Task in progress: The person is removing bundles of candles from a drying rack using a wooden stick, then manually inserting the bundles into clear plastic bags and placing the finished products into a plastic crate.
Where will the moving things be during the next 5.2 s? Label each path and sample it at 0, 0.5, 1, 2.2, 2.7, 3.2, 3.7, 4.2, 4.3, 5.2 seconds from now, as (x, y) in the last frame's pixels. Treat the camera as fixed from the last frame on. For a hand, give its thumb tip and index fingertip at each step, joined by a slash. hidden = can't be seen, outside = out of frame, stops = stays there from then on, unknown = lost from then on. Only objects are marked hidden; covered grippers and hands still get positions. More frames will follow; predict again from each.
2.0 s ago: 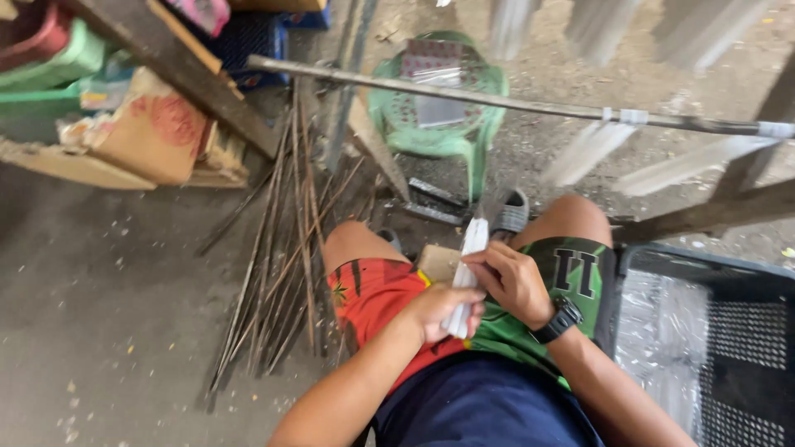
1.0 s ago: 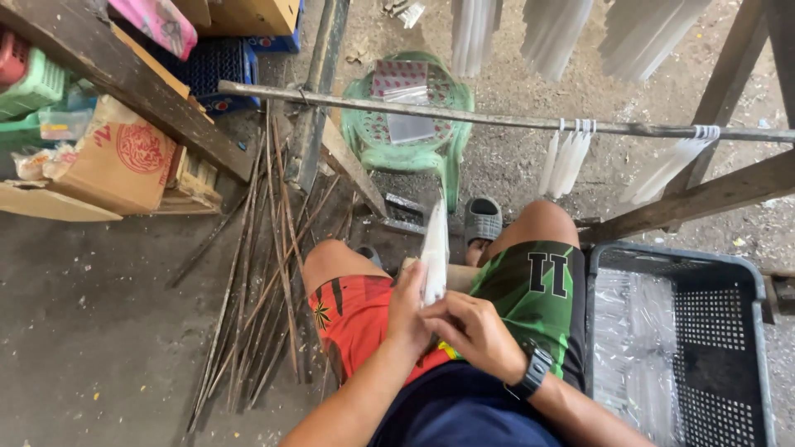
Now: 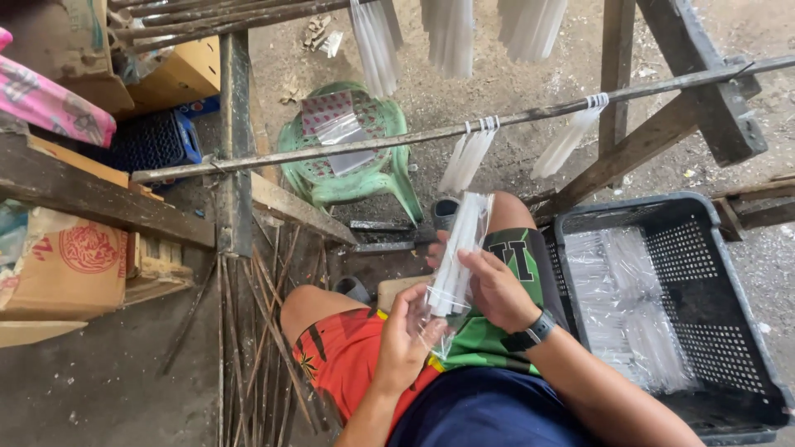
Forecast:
bundle of white candles: (456, 255) (454, 280) (456, 286) (487, 264) (754, 305) (642, 285) (609, 261) hidden hidden hidden
clear plastic bag: (456, 267) (456, 286) (460, 288) (490, 270) (759, 310) (645, 288) (611, 263) hidden hidden hidden
bundle of white candles: (466, 159) (466, 159) (466, 159) (466, 159) (466, 159) (466, 159) (466, 159) (466, 159) (466, 159) (427, 213)
left hand: (444, 322)/(430, 290) (435, 320)/(428, 295) (441, 329)/(441, 315) (463, 316)/(460, 303) (524, 321)/(519, 301) (526, 308)/(515, 307) (535, 297)/(525, 306) (456, 213)/(452, 214) (456, 188)/(422, 162) (440, 197)/(443, 193)
right hand: (462, 252)/(439, 235) (458, 275)/(438, 244) (464, 276)/(452, 250) (516, 264)/(474, 253) (765, 307)/(753, 291) (640, 280)/(640, 276) (587, 262)/(581, 272) (594, 276)/(590, 271) (584, 252)/(579, 243) (538, 114)/(530, 94)

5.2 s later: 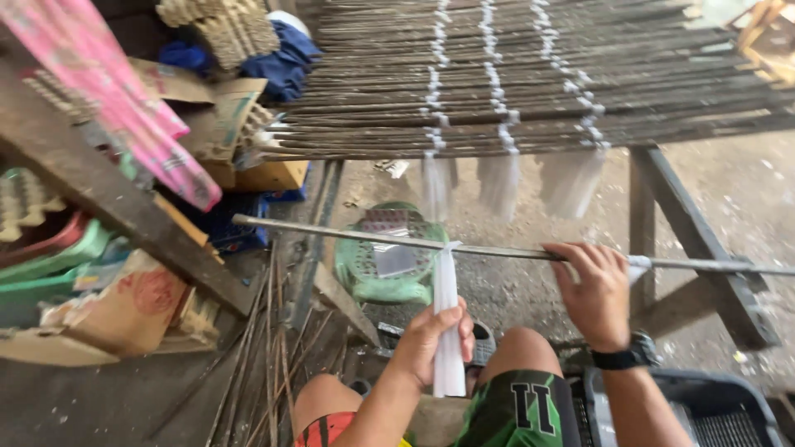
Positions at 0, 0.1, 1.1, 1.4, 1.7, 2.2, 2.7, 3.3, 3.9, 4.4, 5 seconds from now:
bundle of white candles: (447, 325) (405, 308) (304, 299) (348, 324) (373, 339) (363, 359) (313, 345) (237, 332) (339, 407) (356, 379) (415, 334)
long wooden stick: (534, 255) (534, 246) (539, 235) (543, 250) (539, 256) (557, 266) (558, 261) (561, 261) (527, 244) (531, 271) (531, 271)
left hand: (460, 313)/(464, 310) (414, 298)/(417, 296) (316, 287)/(323, 279) (364, 326)/(372, 308) (392, 342)/(393, 331) (381, 358)/(389, 348) (326, 346)/(336, 332) (249, 327)/(256, 342) (345, 409)/(355, 405) (362, 375)/(376, 369) (409, 354)/(405, 349)
right hand: (552, 263)/(546, 247) (571, 261)/(563, 243) (588, 256)/(586, 244) (502, 279)/(507, 247) (419, 265)/(391, 245) (407, 284)/(399, 255) (421, 276)/(385, 250) (423, 280)/(393, 263) (351, 252)/(334, 243) (357, 288)/(351, 269) (463, 276)/(470, 272)

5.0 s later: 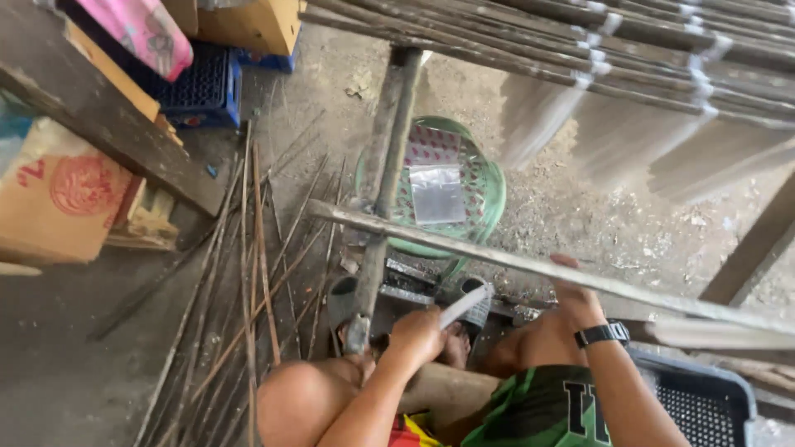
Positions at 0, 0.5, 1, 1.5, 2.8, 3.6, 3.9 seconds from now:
bundle of white candles: (452, 312) (455, 323) (443, 319) (446, 318) (516, 384) (463, 373) (470, 384)
clear plastic bag: (436, 195) (437, 193) (451, 188) (434, 171) (524, 429) (507, 423) (518, 421)
left hand: (446, 337)/(437, 326) (443, 341)/(439, 307) (426, 316)/(402, 326) (430, 325)/(417, 323) (536, 431)/(509, 410) (493, 406)/(484, 401) (496, 416)/(490, 415)
right hand: (531, 257)/(534, 249) (450, 204)/(466, 219) (462, 196)/(465, 205) (471, 138)/(466, 149) (527, 406)/(523, 408) (513, 433)/(525, 424) (538, 416)/(542, 402)

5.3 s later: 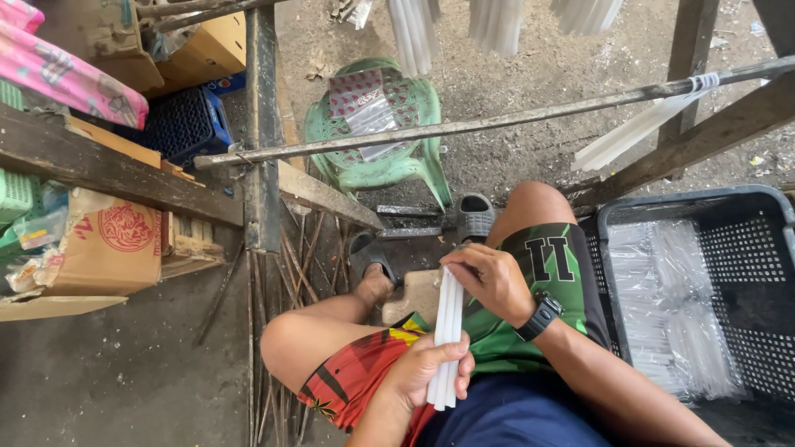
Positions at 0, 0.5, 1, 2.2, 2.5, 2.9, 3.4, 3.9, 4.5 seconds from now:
bundle of white candles: (447, 338) (449, 301) (430, 284) (567, 291) (581, 296) (588, 303) (590, 301) (618, 295) (717, 321)
clear plastic bag: (455, 258) (455, 273) (431, 275) (572, 298) (582, 304) (588, 309) (588, 307) (618, 299) (716, 323)
left hand: (467, 349)/(463, 349) (429, 292)/(456, 292) (412, 293)/(443, 292) (531, 339)/(522, 331) (526, 336)/(528, 333) (536, 344)/(530, 342) (542, 339)/(537, 354) (565, 322)/(553, 310) (596, 319)/(577, 305)
right hand: (449, 264)/(442, 262) (449, 267)/(445, 269) (422, 320)/(415, 322) (627, 279)/(589, 248) (638, 270)/(608, 249) (641, 281)/(617, 260) (633, 278)/(609, 258) (657, 298)/(628, 275) (727, 313)/(728, 317)

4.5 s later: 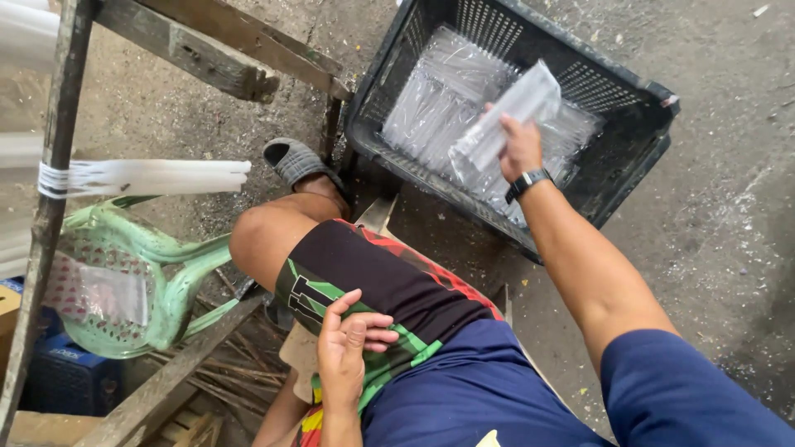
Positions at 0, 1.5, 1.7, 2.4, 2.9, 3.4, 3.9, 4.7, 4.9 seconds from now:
bundle of white candles: (152, 178) (140, 210) (161, 216) (139, 339) (225, 146) (294, 327) (226, 396) (236, 354) (234, 351)
clear plastic bag: hidden hidden hidden hidden hidden (93, 332) (93, 332) (110, 303) (116, 302)
long wooden stick: (45, 230) (45, 230) (83, 237) (76, 211) (152, 416) outside outside stops
left hand: (359, 319)/(359, 294) outside outside outside unknown
right hand: (502, 114)/(516, 104) (69, 236)/(17, 199) (72, 233)/(98, 227) outside outside (186, 310)/(201, 305) (154, 389)/(162, 397) (119, 270)/(131, 260) (109, 265)/(124, 265)

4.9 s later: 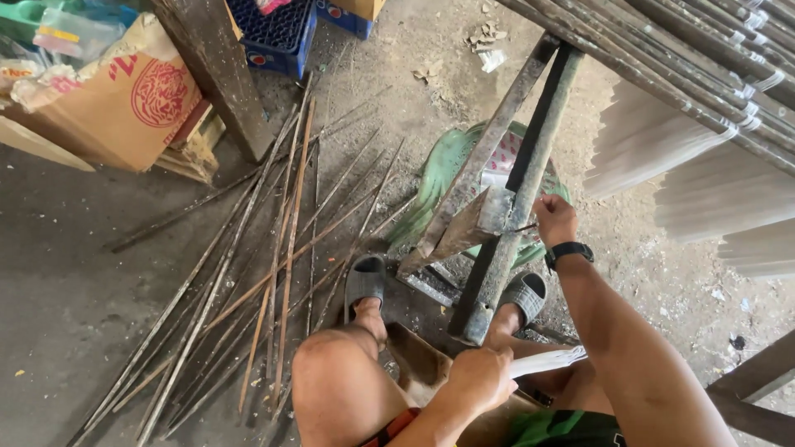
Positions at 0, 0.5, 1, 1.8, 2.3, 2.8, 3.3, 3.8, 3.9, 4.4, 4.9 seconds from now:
bundle of white candles: (532, 364) (524, 358) (510, 343) (516, 364) (498, 339) (487, 314) (474, 316) (517, 347) (513, 341) (521, 339) (505, 328)
clear plastic bag: (503, 199) (514, 202) (555, 198) (546, 414) (532, 438) (561, 405) (623, 408) (530, 387) (522, 392) (525, 386) (534, 376)
left hand: (513, 383)/(502, 367) (504, 379)/(494, 361) (504, 368)/(486, 349) (532, 392)/(520, 387) (505, 371)/(498, 363) (495, 344)/(486, 341) (492, 341)/(485, 339) (531, 384)/(520, 376) (531, 383)/(520, 372) (521, 379)/(517, 368) (513, 367)/(508, 362)
right hand: (540, 202)/(536, 211) (543, 188)/(544, 190) (599, 201)/(593, 200) (556, 407)/(557, 407) (538, 440)/(541, 425) (606, 444)/outside (670, 414)/(675, 417) (522, 357)/(529, 360) (521, 352)/(521, 359) (526, 365)/(534, 365) (553, 374)/(553, 371)

